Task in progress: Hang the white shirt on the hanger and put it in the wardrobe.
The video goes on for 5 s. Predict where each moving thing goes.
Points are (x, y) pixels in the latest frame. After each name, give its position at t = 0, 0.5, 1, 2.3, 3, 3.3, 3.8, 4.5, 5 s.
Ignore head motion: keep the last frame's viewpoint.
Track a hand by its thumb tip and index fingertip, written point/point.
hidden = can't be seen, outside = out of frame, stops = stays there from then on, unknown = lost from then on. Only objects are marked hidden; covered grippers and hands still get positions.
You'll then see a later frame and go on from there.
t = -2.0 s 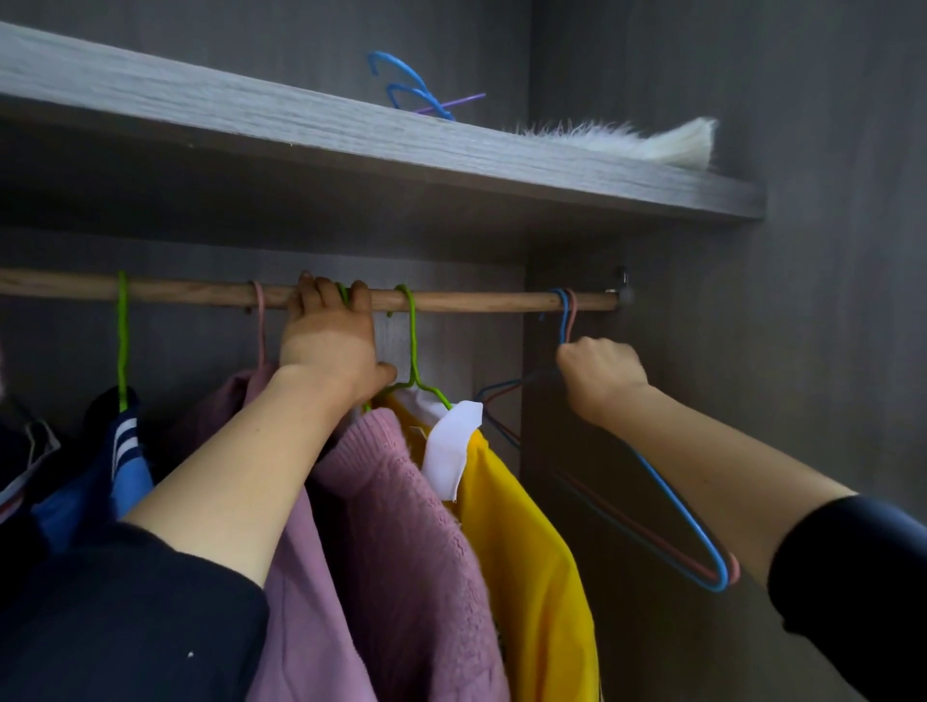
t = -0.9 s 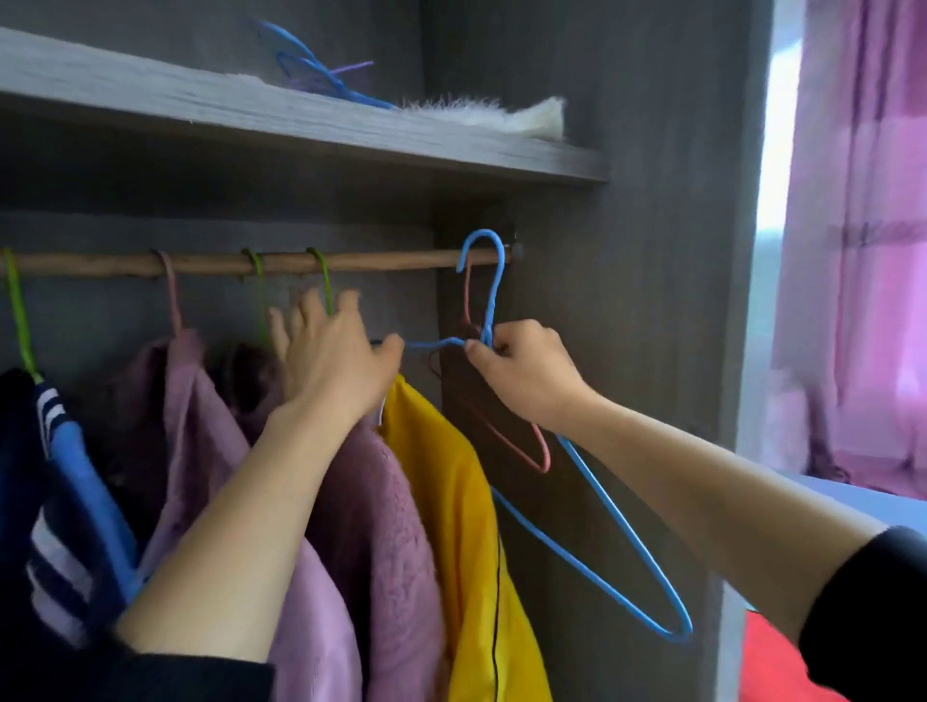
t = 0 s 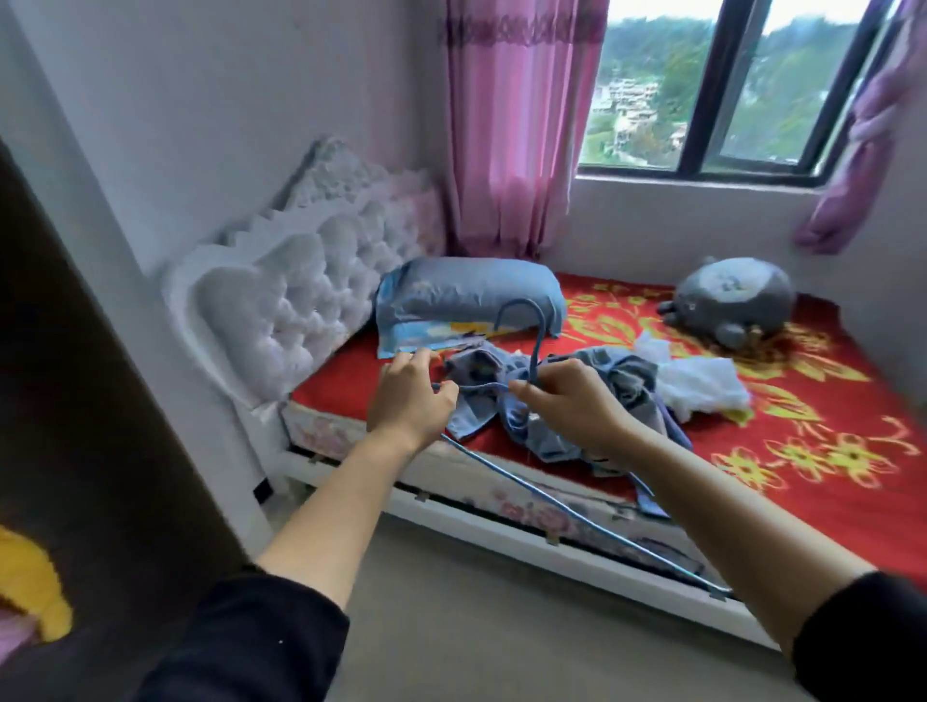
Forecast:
blue hanger: (558, 449) (678, 422) (757, 412) (750, 391) (786, 309) (809, 257) (853, 250) (889, 238) (884, 278)
white shirt: (695, 381) (695, 381) (695, 381) (695, 381) (739, 385) (767, 367) (785, 333) (772, 302) (753, 334)
left hand: (446, 379)/(435, 357) (610, 380)/(601, 367) (693, 389)/(685, 381) (689, 369)/(715, 367) (759, 313)/(756, 306) (792, 281)/(782, 288) (821, 196)/(826, 196) (797, 185)/(792, 202) (794, 211)/(784, 219)
right hand: (512, 381)/(550, 409) (662, 388)/(677, 401) (751, 387)/(739, 384) (731, 393)/(735, 389) (777, 319)/(787, 315) (813, 278)/(803, 278) (837, 247)/(851, 252) (863, 216)/(889, 225) (862, 244)/(866, 249)

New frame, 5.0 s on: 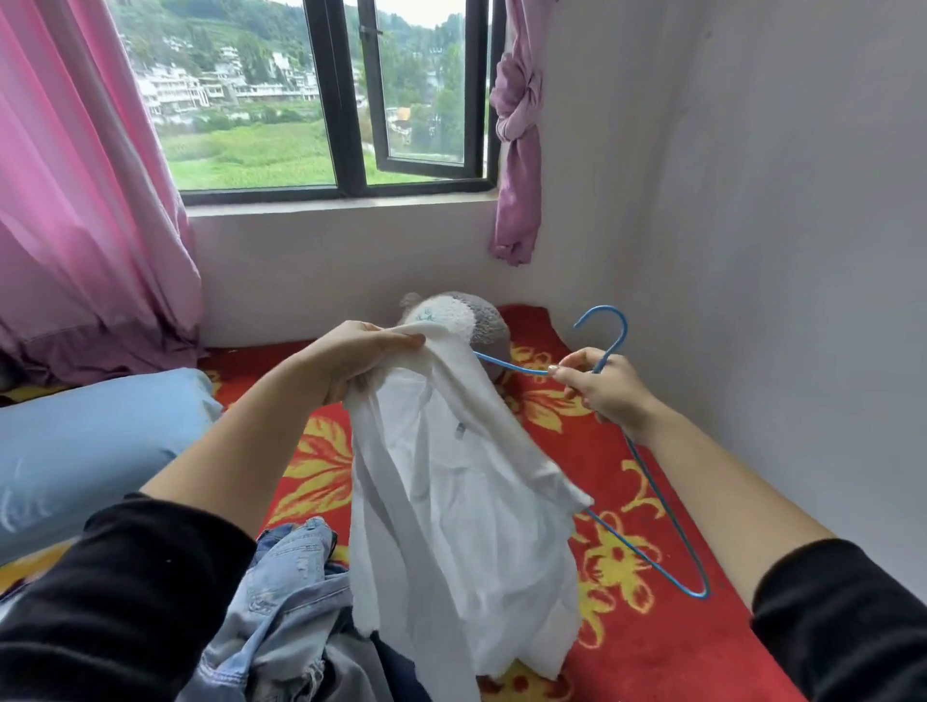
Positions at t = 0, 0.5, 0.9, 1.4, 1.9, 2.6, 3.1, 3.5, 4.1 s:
blue hanger: (594, 434) (574, 474) (507, 490) (500, 494) (496, 500) (437, 461) (418, 422) (424, 399) (221, 274)
white shirt: (456, 507) (425, 542) (444, 540) (443, 544) (417, 535) (409, 511) (399, 501) (423, 503) (322, 440)
left hand: (424, 341)/(415, 358) (387, 357)/(383, 368) (461, 367)/(445, 393) (433, 437)/(443, 430) (442, 422)/(433, 423) (397, 411)/(350, 426) (361, 389)/(358, 407) (372, 379)/(372, 408) (68, 240)/(86, 242)
right hand: (547, 370)/(555, 374) (579, 421)/(583, 439) (485, 444)/(479, 419) (471, 458)/(474, 455) (471, 464)/(483, 469) (543, 463)/(550, 452) (579, 438)/(573, 440) (512, 393)/(480, 359) (320, 177)/(347, 196)

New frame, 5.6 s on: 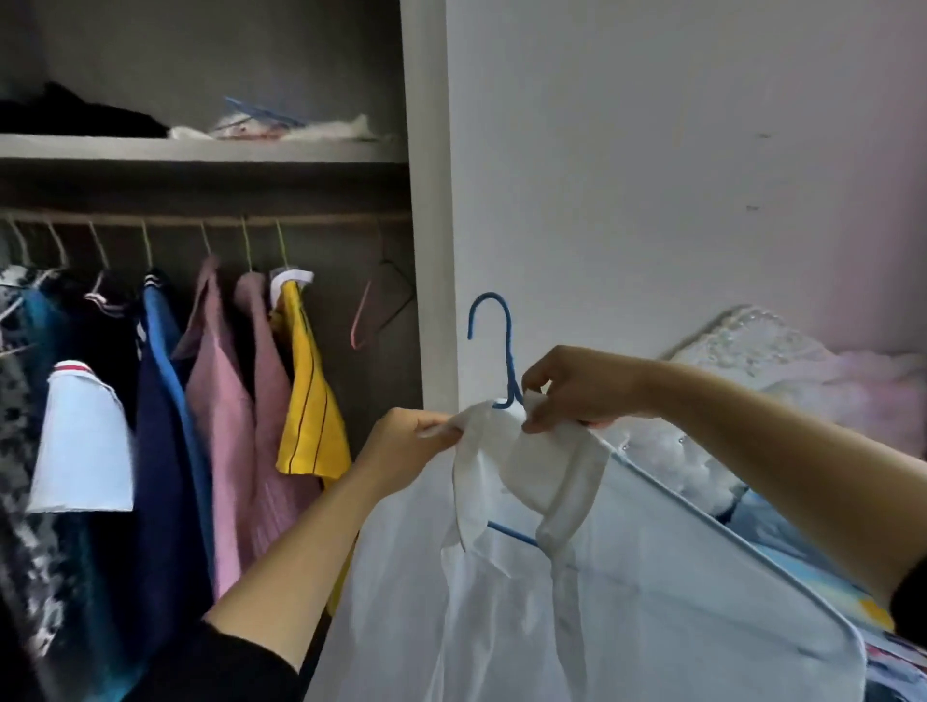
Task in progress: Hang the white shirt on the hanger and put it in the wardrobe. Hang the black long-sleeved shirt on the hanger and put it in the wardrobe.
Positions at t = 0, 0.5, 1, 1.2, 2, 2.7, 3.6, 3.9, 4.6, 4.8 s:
blue hanger: (519, 470) (378, 392) (301, 350) (313, 327) (334, 273) (328, 257) (328, 257) (328, 257) hidden hidden
pink hanger: (380, 297) (380, 297) (380, 297) (380, 297) (380, 297) (381, 289) (364, 329) (333, 419) hidden hidden
white shirt: (558, 579) (427, 504) (351, 458) (339, 421) (342, 327) outside stops
left hand: (469, 423)/(461, 447) (359, 370)/(345, 357) (281, 351)/(271, 362) (281, 333)/(275, 344) (314, 251)/(296, 201) (318, 247)/(304, 205) (319, 249)/(311, 227) (323, 311)/(334, 288) outside unknown
right hand: (524, 424)/(535, 421) (377, 358)/(384, 367) (307, 321)/(311, 324) (309, 295)/(317, 295) (326, 243)/(340, 237) (366, 251)/(385, 244) (361, 274)/(356, 277) (328, 345)/(334, 350) unknown

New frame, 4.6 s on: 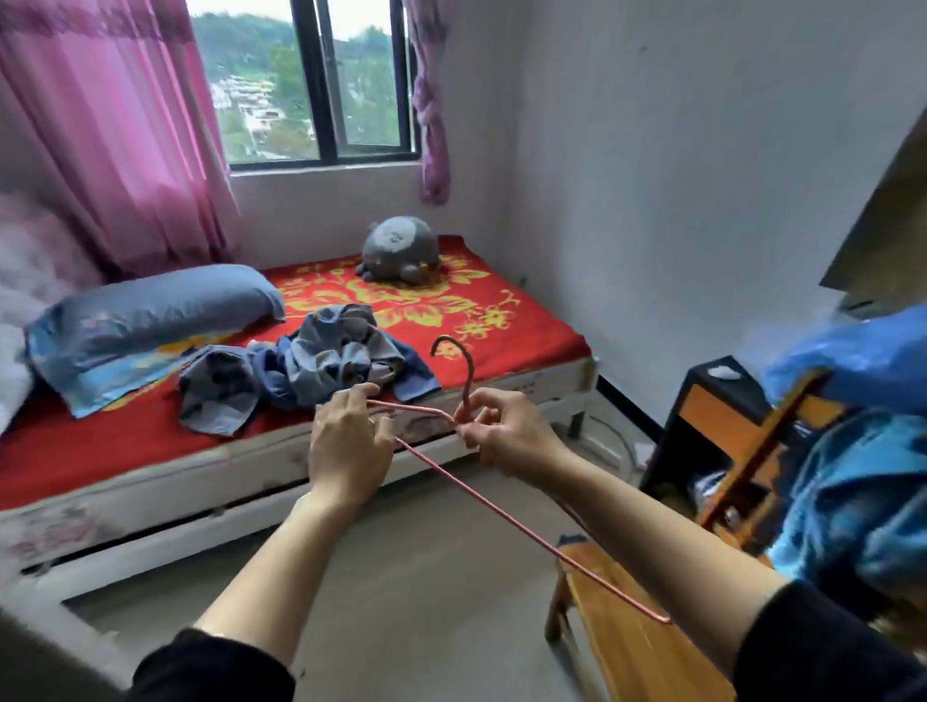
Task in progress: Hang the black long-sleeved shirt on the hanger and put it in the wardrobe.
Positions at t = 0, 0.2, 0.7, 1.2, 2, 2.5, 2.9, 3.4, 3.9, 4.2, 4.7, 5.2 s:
pink hanger: (492, 470) (642, 482) (920, 451) outside outside (738, 406) (596, 428) (510, 429) (547, 395) (581, 403) (520, 317) (455, 395)
black and teal long-sleeved shirt: (855, 507) (855, 507) (855, 507) (895, 500) (885, 459) (644, 454) (494, 492) (433, 488) (439, 489) (469, 496) (478, 560) (471, 553)
left hand: (379, 420)/(373, 391) (550, 433)/(541, 405) (855, 434)/(833, 408) outside (889, 387)/(884, 370) (617, 370)/(611, 357) (438, 451)/(417, 452) (420, 551)/(396, 556) (328, 481)/(351, 472) (406, 350)/(428, 363) (467, 376)/(464, 399) (404, 373)/(425, 386)
right hand: (462, 431)/(457, 429) (635, 434)/(633, 436) outside outside outside (719, 332)/(732, 339) (523, 335)/(519, 345) (432, 331)/(437, 344) (509, 325)/(511, 334) (517, 353)/(542, 357) (582, 262)/(578, 287) (512, 364)/(536, 397)

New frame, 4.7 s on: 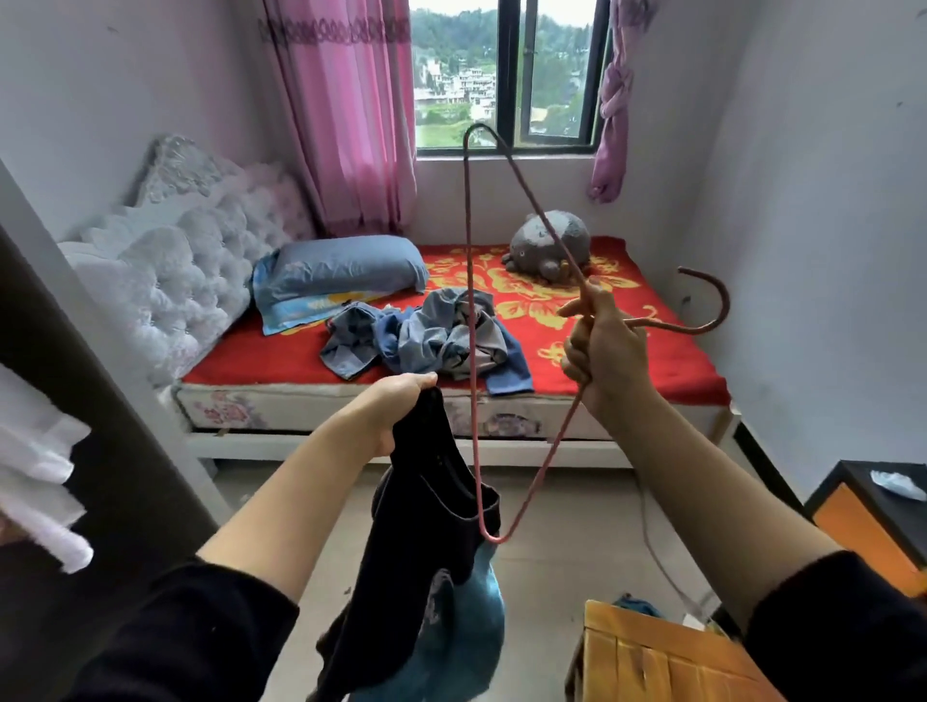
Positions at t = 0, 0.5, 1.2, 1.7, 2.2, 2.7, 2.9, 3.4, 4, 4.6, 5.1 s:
pink hanger: (536, 333) (438, 395) (440, 429) (378, 415) (321, 395) (246, 384) (210, 365) (135, 312) (137, 273) outside outside
black and teal long-sleeved shirt: (427, 557) (401, 549) (408, 535) (380, 544) (335, 537) (244, 542) (218, 541) (186, 467) (209, 368) (95, 305) outside
left hand: (438, 376)/(442, 399) (354, 355)/(360, 371) (235, 436)/(261, 429) (260, 401)/(269, 407) (239, 420)/(222, 430) (170, 389)/(159, 398) (97, 388)/(88, 399) (33, 358)/(17, 376) (56, 335)/(59, 318) outside outside
right hand: (585, 285)/(564, 312) (485, 377)/(483, 417) (481, 402)/(506, 433) (396, 368)/(410, 400) (329, 343)/(354, 372) (243, 347)/(286, 361) (310, 375)/(355, 378) (211, 276)/(278, 301) (106, 251)/(137, 264) outside outside

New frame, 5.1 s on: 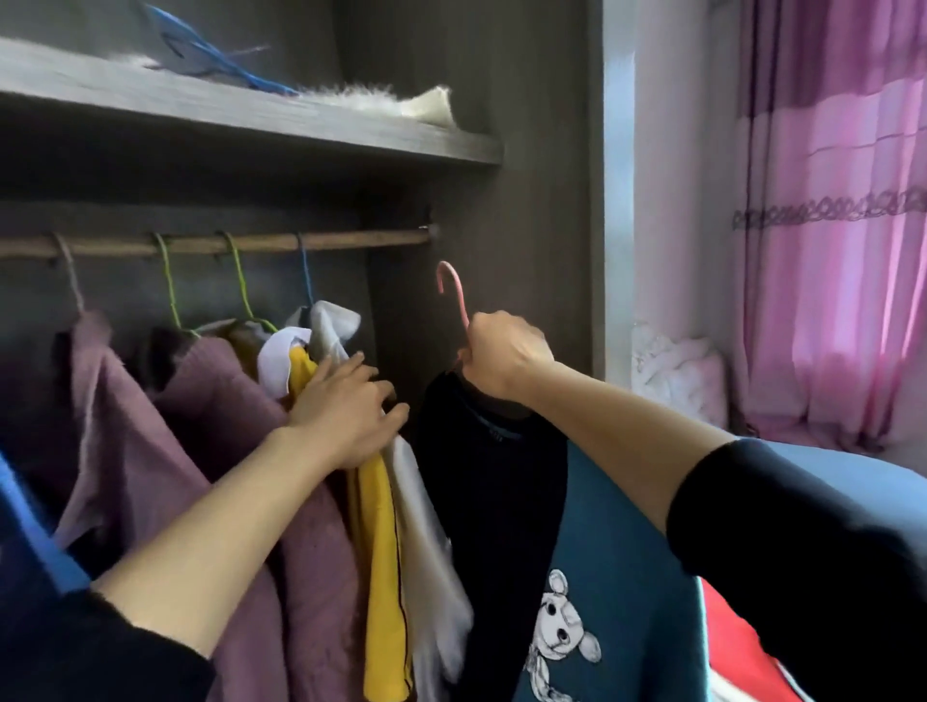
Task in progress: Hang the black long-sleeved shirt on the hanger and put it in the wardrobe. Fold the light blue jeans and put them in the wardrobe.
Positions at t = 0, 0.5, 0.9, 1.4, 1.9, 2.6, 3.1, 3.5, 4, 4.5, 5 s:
pink hanger: (478, 376) (398, 286) (383, 290) (382, 309) (400, 308) hidden hidden hidden hidden hidden hidden
black and teal long-sleeved shirt: (550, 550) (472, 412) (449, 390) (464, 437) (498, 499) (558, 565) hidden hidden hidden hidden hidden
left hand: (411, 394)/(401, 383) (355, 301)/(336, 233) (340, 290)/(314, 217) (343, 290)/(313, 221) (407, 311)/(393, 284) (866, 556)/(853, 530) outside outside outside outside outside
right hand: (464, 348)/(473, 345) (393, 276)/(397, 272) (378, 296)/(384, 290) (386, 314)/(389, 312) (455, 369)/(457, 331) outside outside outside outside outside outside

